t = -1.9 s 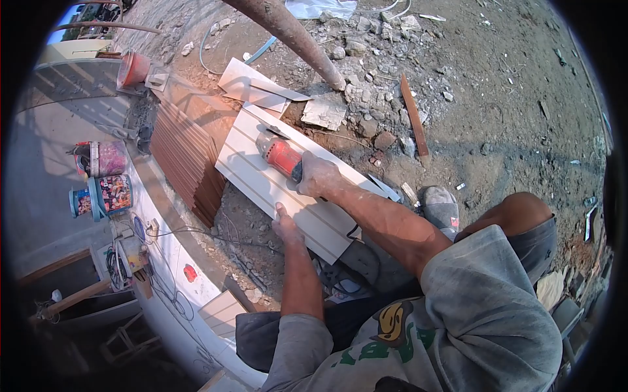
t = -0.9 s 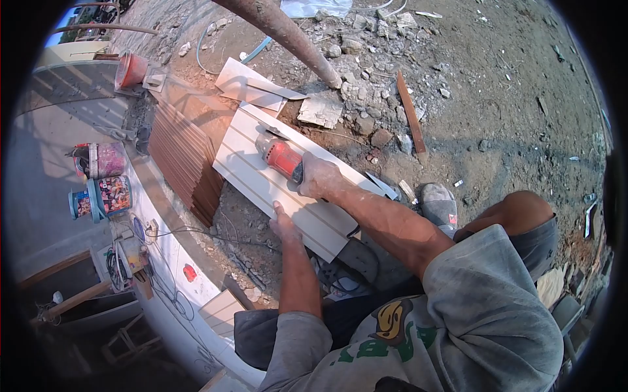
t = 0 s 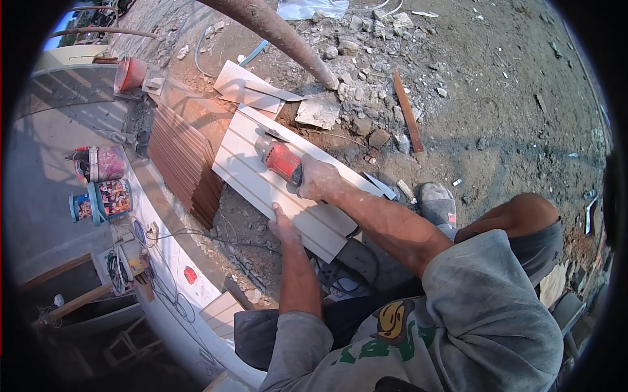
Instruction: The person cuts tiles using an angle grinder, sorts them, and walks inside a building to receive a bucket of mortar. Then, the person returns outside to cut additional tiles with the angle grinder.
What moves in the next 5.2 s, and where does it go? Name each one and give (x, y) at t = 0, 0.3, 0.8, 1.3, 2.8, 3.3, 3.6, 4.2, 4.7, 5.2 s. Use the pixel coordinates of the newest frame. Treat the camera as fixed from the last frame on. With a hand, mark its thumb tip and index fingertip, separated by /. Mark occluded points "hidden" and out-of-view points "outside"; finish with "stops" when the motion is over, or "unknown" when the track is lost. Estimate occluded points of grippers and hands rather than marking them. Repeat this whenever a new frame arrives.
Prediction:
red angle grinder: (283, 161) (284, 162) (286, 163) (288, 164) (293, 168) (296, 170) (297, 171) (299, 173) stops
right hand: (296, 188)/(309, 167) (298, 190)/(311, 168) (303, 189)/(312, 171) (301, 193)/(314, 171) (306, 197)/(318, 172) (308, 198)/(321, 174) (309, 199)/(322, 175) (311, 200)/(325, 177) stops

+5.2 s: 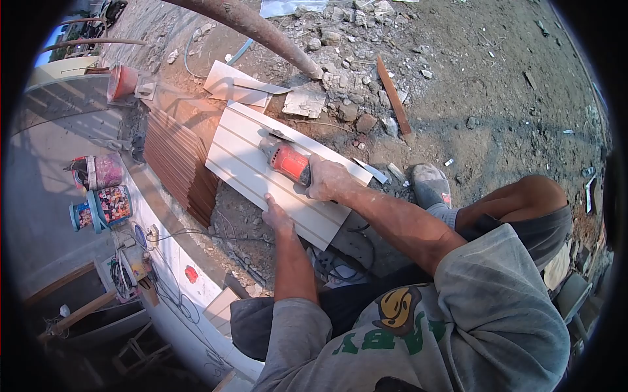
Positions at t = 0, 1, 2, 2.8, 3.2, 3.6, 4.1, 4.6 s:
red angle grinder: (289, 163) (295, 165) (299, 168) (302, 170) (304, 171) (305, 172) (308, 173) (310, 174)
right hand: (303, 188)/(316, 166) (310, 192)/(322, 171) (317, 195)/(326, 173) (319, 197)/(329, 174) (323, 199)/(330, 175) (322, 200)/(332, 176) (329, 202)/(336, 179) (331, 203)/(337, 181)

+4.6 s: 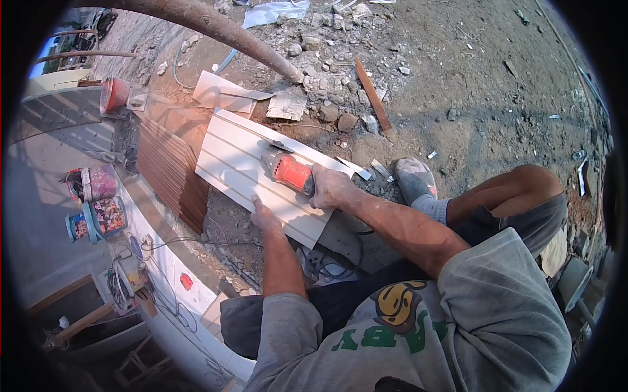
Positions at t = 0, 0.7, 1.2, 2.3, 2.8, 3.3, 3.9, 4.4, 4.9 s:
red angle grinder: (292, 172) (296, 175) (298, 176) (304, 180) (306, 180) (308, 182) (311, 183) (315, 183) (319, 185)
right hand: (314, 199)/(319, 177) (320, 202)/(322, 179) (321, 204)/(324, 179) (328, 209)/(332, 183) (323, 211)/(334, 185) (326, 211)/(336, 186) (333, 212)/(337, 185) (336, 213)/(340, 186) (335, 214)/(345, 190)

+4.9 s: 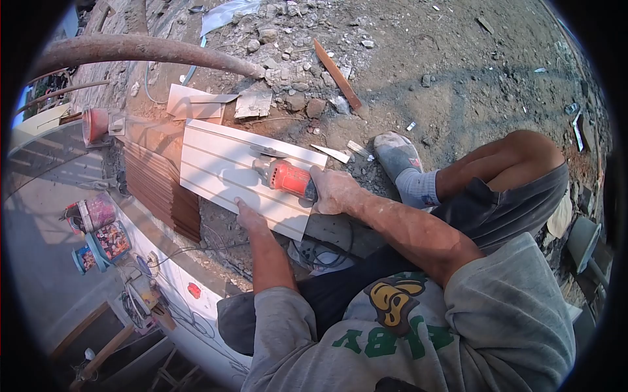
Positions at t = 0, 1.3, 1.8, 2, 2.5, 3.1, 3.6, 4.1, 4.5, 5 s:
red angle grinder: (290, 178) (299, 182) (301, 181) (303, 182) (305, 183) (309, 185) (310, 186) (314, 188) stops
right hand: (311, 205)/(319, 179) (319, 211)/(328, 181) (324, 211)/(330, 181) (326, 211)/(332, 181) (332, 209)/(333, 181) (336, 210)/(338, 183) (341, 212)/(341, 185) (343, 213)/(344, 186) (347, 214)/(347, 188) (348, 214)/(349, 189)

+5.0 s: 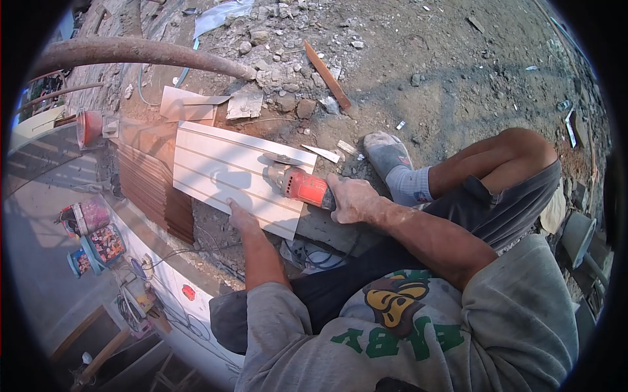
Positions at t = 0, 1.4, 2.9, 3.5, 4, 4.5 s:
red angle grinder: (307, 188) (319, 193) (330, 196) stops
right hand: (337, 212)/(338, 188) (350, 218)/(349, 192) (362, 221)/(361, 196) stops

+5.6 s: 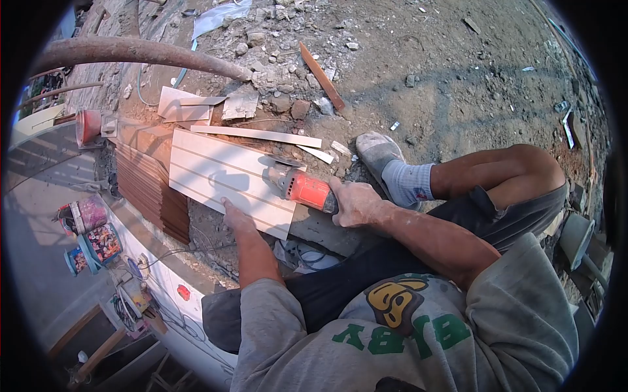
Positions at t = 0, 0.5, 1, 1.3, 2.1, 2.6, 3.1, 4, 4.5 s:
red angle grinder: (309, 190) (310, 188) (313, 134) (293, 138) (294, 138) (294, 112) (333, 49) stops
left hand: (221, 197)/(234, 204) (222, 197)/(232, 210) (234, 176)/(228, 176) (283, 154)/(265, 147) (317, 145)/(304, 150) (297, 130)/(296, 128) (223, 196)/(220, 213) (223, 199)/(236, 214) (222, 198)/(237, 216)
right hand: (340, 217)/(338, 187) (341, 218)/(342, 187) (328, 176)/(339, 144) (314, 179)/(323, 143) (308, 170)/(325, 139) (303, 152)/(322, 122) (337, 75)/(355, 60) (332, 75)/(352, 56) (334, 76)/(356, 61)

